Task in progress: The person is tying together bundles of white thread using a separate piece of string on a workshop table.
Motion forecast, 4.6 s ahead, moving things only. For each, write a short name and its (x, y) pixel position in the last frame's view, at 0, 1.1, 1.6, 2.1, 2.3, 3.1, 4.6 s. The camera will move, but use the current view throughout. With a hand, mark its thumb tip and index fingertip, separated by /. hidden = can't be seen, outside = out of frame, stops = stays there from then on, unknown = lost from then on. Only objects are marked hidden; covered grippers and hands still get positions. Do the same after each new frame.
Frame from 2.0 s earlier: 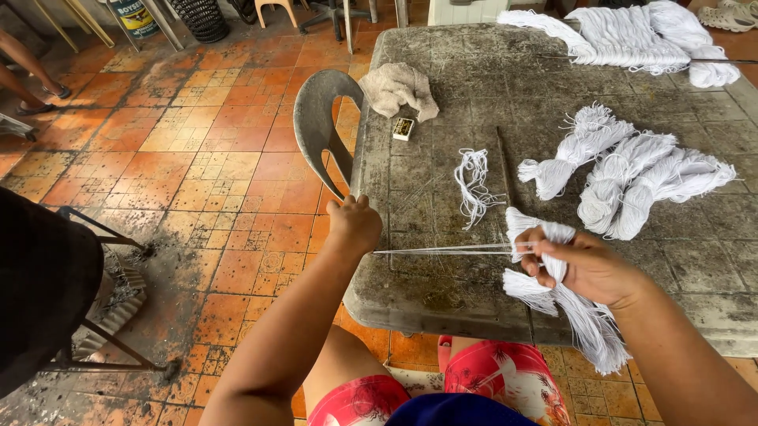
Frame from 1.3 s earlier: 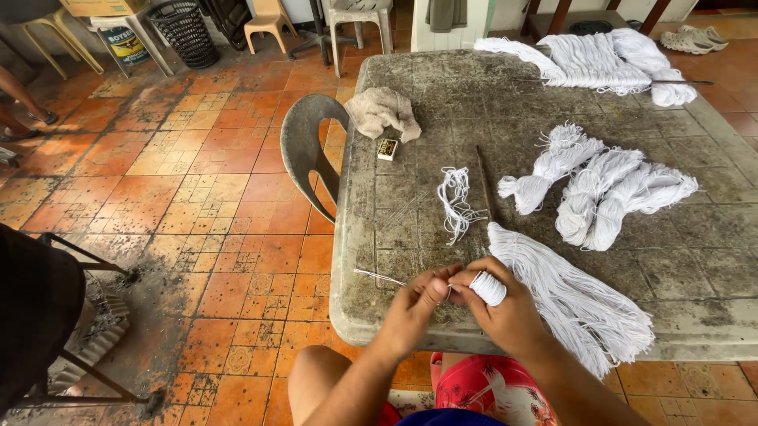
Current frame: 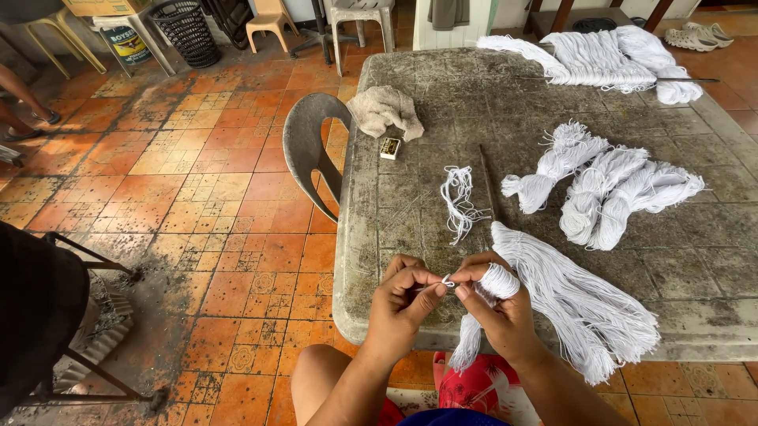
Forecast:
white thread bundle: (495, 284) (651, 219) (467, 206) (467, 206) (492, 184) (487, 245) (544, 244)
tangle of loose white strings: (459, 201) (459, 201) (460, 184) (463, 233) (477, 216) (489, 206) (489, 206)
single white string: hidden hidden hidden (403, 198) (364, 184) (437, 259) (450, 267)
left hand: (443, 287)/(444, 284) (442, 225)/(447, 225) (450, 216)/(440, 216) (349, 189)/(337, 181) (209, 187)/(207, 187) (465, 223)/(473, 226) (394, 242)/(391, 240)
right hand: (462, 288)/(454, 280) (608, 202)/(635, 168) (456, 241)/(443, 191) (459, 221)/(459, 217) (479, 198)/(479, 197) (465, 251)/(460, 250) (518, 249)/(515, 250)

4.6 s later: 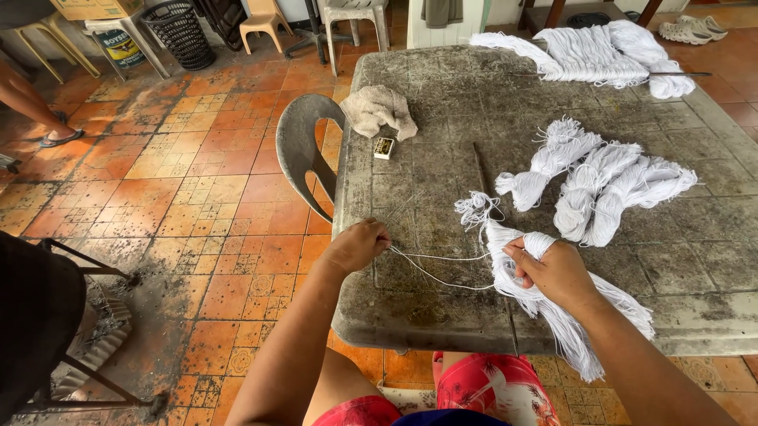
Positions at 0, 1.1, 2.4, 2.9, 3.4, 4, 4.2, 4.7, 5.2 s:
white thread bundle: (538, 246) (517, 275) (513, 267) (491, 284) (593, 294) (594, 230) (511, 209) (536, 189) (485, 237)
single white string: (444, 270) (416, 264) (460, 263) (471, 267) (590, 251) hidden hidden hidden hidden
single white string: hidden hidden hidden hidden hidden hidden (482, 190) (452, 230) (427, 264)
left hand: (387, 245)/(385, 244) (491, 275)/(499, 259) (454, 266)/(453, 265) (467, 271)/(469, 270) (485, 233)/(494, 235) (520, 209)/(518, 211) (463, 166)/(467, 168) (126, 177)/(134, 181) (431, 226)/(435, 228)
right hand: (511, 251)/(509, 252) (485, 270)/(482, 262) (474, 260)/(475, 258) (500, 261)/(491, 263) (644, 272)/(635, 263) (547, 237)/(570, 194) (481, 220)/(476, 206) (504, 192)/(498, 182) (462, 251)/(457, 247)

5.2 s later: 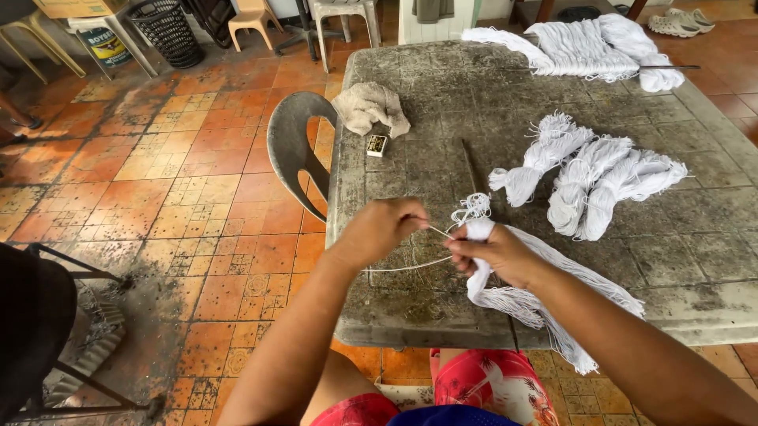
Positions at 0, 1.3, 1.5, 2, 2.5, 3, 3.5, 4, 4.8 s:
white thread bundle: (478, 234) (542, 230) (557, 229) (561, 242) (639, 245) (509, 263) (472, 302) (501, 274) (487, 297)
single white string: (420, 263) (444, 254) (447, 247) (449, 264) (483, 251) (460, 263) (478, 291) (458, 269) (464, 272)
left hand: (423, 225)/(427, 227) (402, 243)/(402, 238) (409, 247)/(403, 245) (415, 263)/(401, 267) (422, 266)/(402, 259) (469, 263)/(469, 250) (469, 292)/(470, 286) (453, 276)/(448, 269) (457, 272)/(460, 270)
right hand: (455, 249)/(450, 245) (515, 234)/(514, 237) (527, 234)/(525, 235) (537, 250)/(534, 253) (596, 232)/(601, 228) (467, 256)/(465, 252) (454, 288)/(448, 284) (467, 269)/(463, 269) (499, 262)/(492, 277)

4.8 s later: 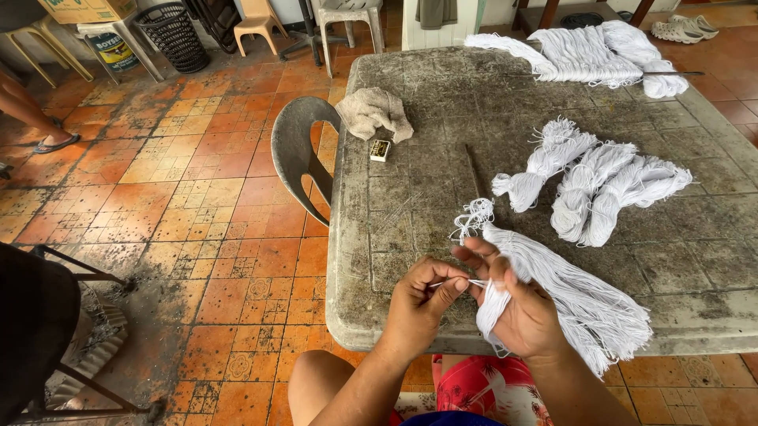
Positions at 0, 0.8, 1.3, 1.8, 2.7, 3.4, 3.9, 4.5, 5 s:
white thread bundle: (493, 308) (492, 203) (500, 188) (491, 194) (476, 257) (558, 263) (552, 268) (555, 264) (563, 266)
single white string: hidden hidden (321, 209) (161, 281) (442, 298) (444, 287) (444, 283) (443, 279) (448, 286)
left hand: (462, 281)/(465, 279) (451, 228)/(447, 222) (176, 228)/(170, 223) (277, 213)/(287, 200) (460, 268)/(468, 236) (356, 260)/(354, 259) (396, 270)/(389, 270) (382, 285)/(370, 280) (391, 267)/(387, 257)
right hand: (505, 272)/(498, 286) (486, 220)/(476, 205) (487, 207)/(486, 202) (466, 219)/(459, 194) (456, 270)/(449, 267) (530, 269)/(526, 268) (522, 270)/(517, 269) (531, 268)/(521, 277) (516, 269)/(524, 257)

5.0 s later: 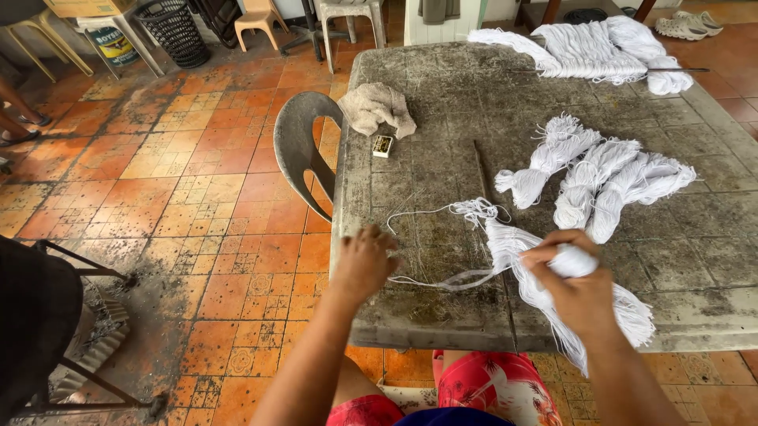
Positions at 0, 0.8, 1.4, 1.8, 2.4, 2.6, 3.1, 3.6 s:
white thread bundle: (572, 262) (489, 286) (477, 323) (503, 279) (498, 277) (509, 276) (482, 295) (483, 307)
single white string: (456, 282) (460, 275) (480, 303) (455, 270) (459, 282) (460, 278) (459, 278) (467, 279)
left hand: (399, 262)/(395, 252) (457, 276)/(460, 279) (470, 301)/(476, 295) (448, 272)/(450, 274) (453, 290)/(455, 289) (456, 284)/(457, 285) (451, 282)/(451, 279) (455, 281)/(458, 277)
right hand: (524, 265)/(533, 253) (468, 274)/(464, 280) (467, 285)/(454, 281) (465, 283)/(464, 279) (468, 277)/(465, 274) (469, 279)/(471, 276) (485, 267)/(474, 266) (498, 275)/(491, 284)

